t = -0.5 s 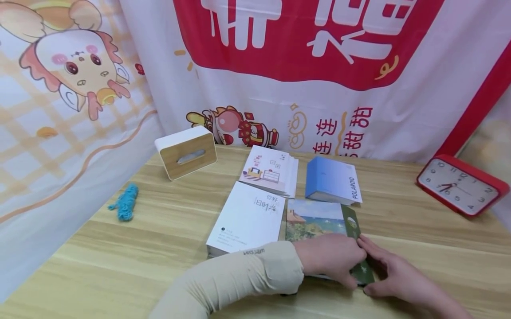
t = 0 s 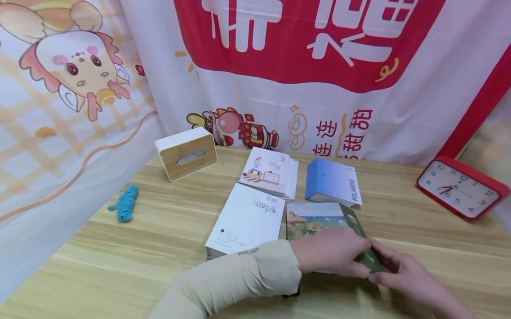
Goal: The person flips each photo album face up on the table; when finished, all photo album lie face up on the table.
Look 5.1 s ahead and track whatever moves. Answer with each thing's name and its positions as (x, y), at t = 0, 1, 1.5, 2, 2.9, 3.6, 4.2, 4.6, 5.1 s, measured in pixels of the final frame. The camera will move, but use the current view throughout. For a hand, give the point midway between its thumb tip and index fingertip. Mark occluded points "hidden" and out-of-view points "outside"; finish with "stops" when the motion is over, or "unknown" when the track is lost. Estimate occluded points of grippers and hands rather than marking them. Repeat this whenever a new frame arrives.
green photo album with landscape cover: (329, 236) (350, 228) (350, 221) (345, 222) (341, 223) (335, 223) (327, 226) (332, 228) (340, 235)
left hand: (362, 267) (358, 228) (342, 225) (332, 234) (344, 239) (347, 240) (334, 242) (327, 235) (321, 247)
right hand: (363, 252) (374, 223) (361, 219) (352, 231) (348, 231) (336, 243) (334, 250) (346, 250) (353, 255)

